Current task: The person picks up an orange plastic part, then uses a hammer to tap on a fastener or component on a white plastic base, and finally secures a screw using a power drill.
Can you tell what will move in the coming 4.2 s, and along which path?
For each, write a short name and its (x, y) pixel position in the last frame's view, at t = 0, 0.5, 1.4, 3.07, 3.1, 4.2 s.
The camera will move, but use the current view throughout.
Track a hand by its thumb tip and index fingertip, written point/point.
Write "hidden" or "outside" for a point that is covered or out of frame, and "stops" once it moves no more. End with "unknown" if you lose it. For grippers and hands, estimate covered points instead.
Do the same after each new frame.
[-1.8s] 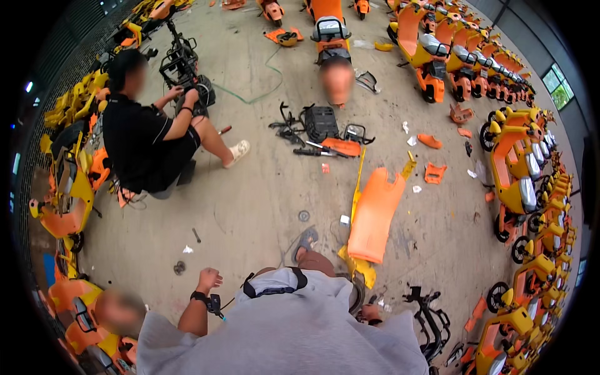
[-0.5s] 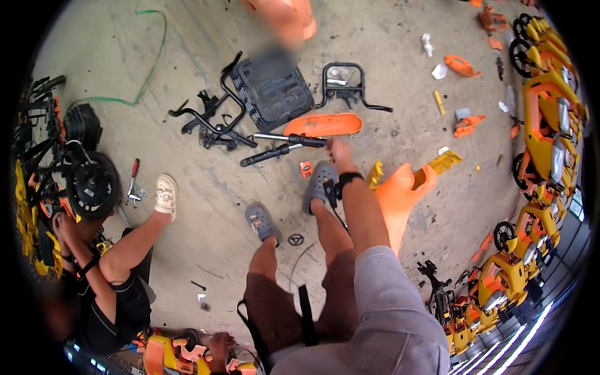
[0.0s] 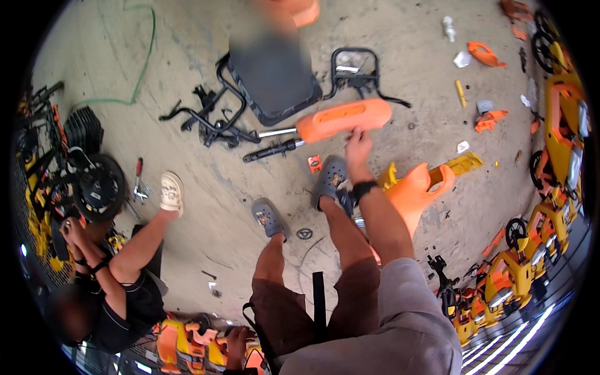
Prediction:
orange oblong plastic cover: (344, 120) outside outside (322, 357) (321, 357) (382, 307)
left hand: (244, 329)/(247, 329) (159, 301)/(165, 298) outside (172, 316)/(175, 319) (168, 311)/(172, 315) (128, 259)/(137, 262)
right hand: (358, 126)/(351, 131) (436, 349)/(418, 341) outside (324, 353)/(326, 348) (323, 352)/(326, 347) (379, 302)/(377, 297)

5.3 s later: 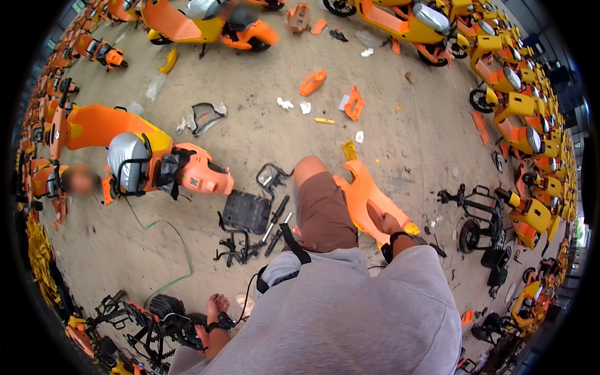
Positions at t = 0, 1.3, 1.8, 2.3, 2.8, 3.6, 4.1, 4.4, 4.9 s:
orange oblong plastic cover: (376, 217) hidden hidden hidden hidden hidden (397, 160) stops
orange oblong plastic cover: (319, 26) (319, 26) (319, 26) (319, 26) (319, 26) (326, 20) outside outside outside
left hand: (214, 295)/(217, 294) (221, 57)/(223, 59) (240, 17)/(240, 19) (258, 13)/(259, 15) (281, 12)/(282, 11) (281, 13)/(283, 13) outside outside outside
right hand: (379, 216)/(382, 217) (361, 82)/(358, 86) (344, 36)/(344, 40) (330, 21)/(330, 25) (320, 37)/(322, 41) (327, 24)/(328, 28) outside outside (218, 52)/(214, 52)

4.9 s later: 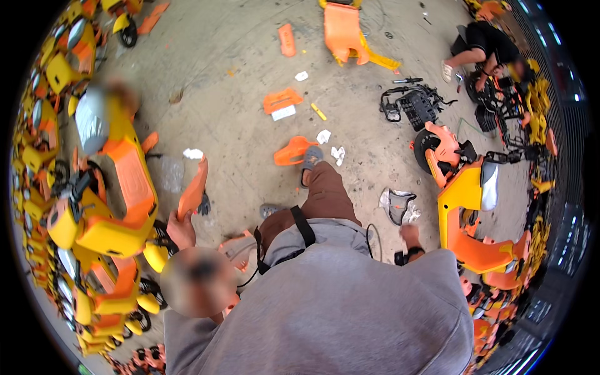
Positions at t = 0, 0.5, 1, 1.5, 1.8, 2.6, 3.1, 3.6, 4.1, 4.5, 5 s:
orange oblong plastic cover: (193, 190) (260, 116) (308, 54) (297, 67) (312, 44) outside outside outside outside outside outside
left hand: (189, 211)/(180, 212) (253, 127)/(244, 125) (300, 53)/(295, 57) (301, 64)/(292, 68) (316, 46)/(310, 48) outside outside outside outside outside outside
right hand: (399, 230)/(401, 233) (389, 195)/(386, 198) (427, 147)/(424, 153) (446, 140)/(443, 139) (443, 111)/(441, 114) (446, 42)/(444, 44) (436, 17)/(434, 18) outside outside outside outside

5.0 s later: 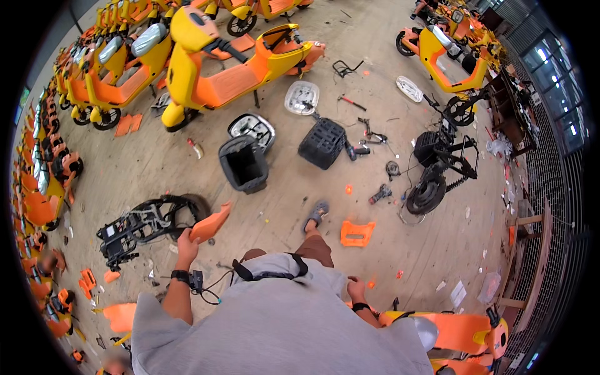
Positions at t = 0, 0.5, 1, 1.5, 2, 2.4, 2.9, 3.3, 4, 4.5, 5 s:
orange oblong plastic cover: (210, 225) (263, 124) (261, 86) (267, 62) (305, 59) (312, 74) (322, 63) (344, 55) (364, 122) (357, 118) (357, 118)
left hand: (199, 238)/(194, 231) (245, 148)/(239, 145) (254, 114)/(250, 113) (264, 91)/(259, 91) (298, 72)/(296, 68) (306, 88)/(304, 85) (309, 82)/(311, 75) (324, 86)/(323, 75) (279, 45)/(276, 43) (285, 48)/(280, 52) (282, 47)/(276, 51)
right hand: (351, 282)/(350, 277) (390, 180)/(386, 179) (379, 108)/(376, 110) (359, 61)/(356, 64) (326, 75)/(324, 78) (333, 62)/(331, 63) (330, 71)/(326, 70) (359, 72)/(353, 67) (360, 141)/(372, 134) (350, 109)/(353, 104) (345, 103)/(347, 104)

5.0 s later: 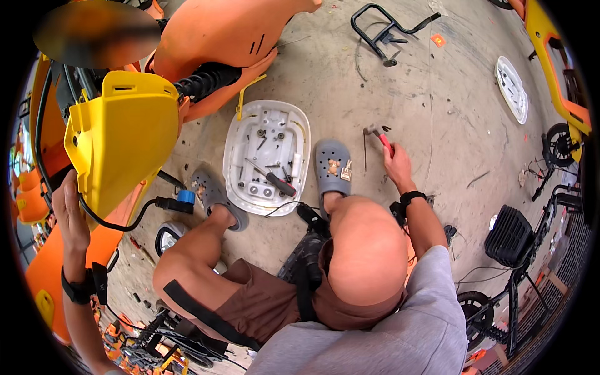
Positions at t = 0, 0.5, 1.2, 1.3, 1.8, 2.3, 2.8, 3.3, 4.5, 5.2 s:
claw hammer with red and black handle: (387, 146) (301, 73) (301, 84) (298, 75) (298, 86) (259, 110) (244, 109) (247, 107) (233, 110) (255, 109)
left hand: (68, 183)/(80, 170) (61, 208)/(58, 185) (71, 168)/(84, 175) (71, 166)/(84, 177) (70, 177)/(77, 173) (70, 171)/(80, 167) (71, 172)/(73, 149) (69, 158)/(84, 174) (75, 165)/(89, 174) (86, 159)/(91, 154)
right hand: (386, 147)/(391, 145) (309, 51)/(295, 61) (291, 65)/(289, 70) (295, 55)/(293, 58) (302, 68)/(298, 76) (257, 112)/(261, 105) (236, 113)/(250, 107) (263, 117)/(279, 109) (249, 124)/(268, 121) (279, 132)/(287, 121)

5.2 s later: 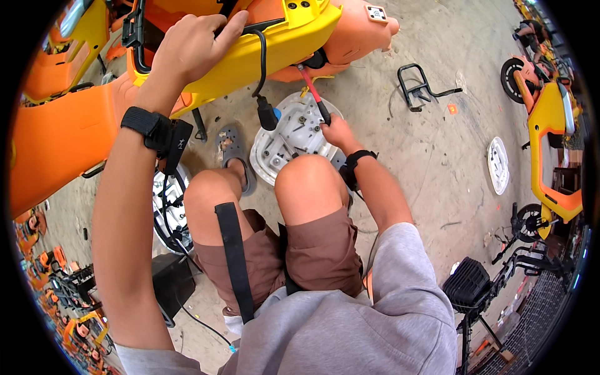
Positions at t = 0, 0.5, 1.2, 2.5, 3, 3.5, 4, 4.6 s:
claw hammer with red and black handle: (316, 97) (323, 90) (317, 85) (320, 89) (316, 100) (345, 110) (316, 100) (306, 102)
left hand: (240, 23)/(221, 28) (238, 21)/(215, 38) (240, 21)/(217, 36) (236, 24)/(212, 46) unknown
right hand: (323, 122)/(330, 118) (332, 112)/(339, 106) (322, 103)/(329, 110) (327, 107)/(332, 99) (327, 117)/(332, 112) (335, 114)/(333, 123) (306, 100)/(304, 107) (298, 104)/(297, 109)

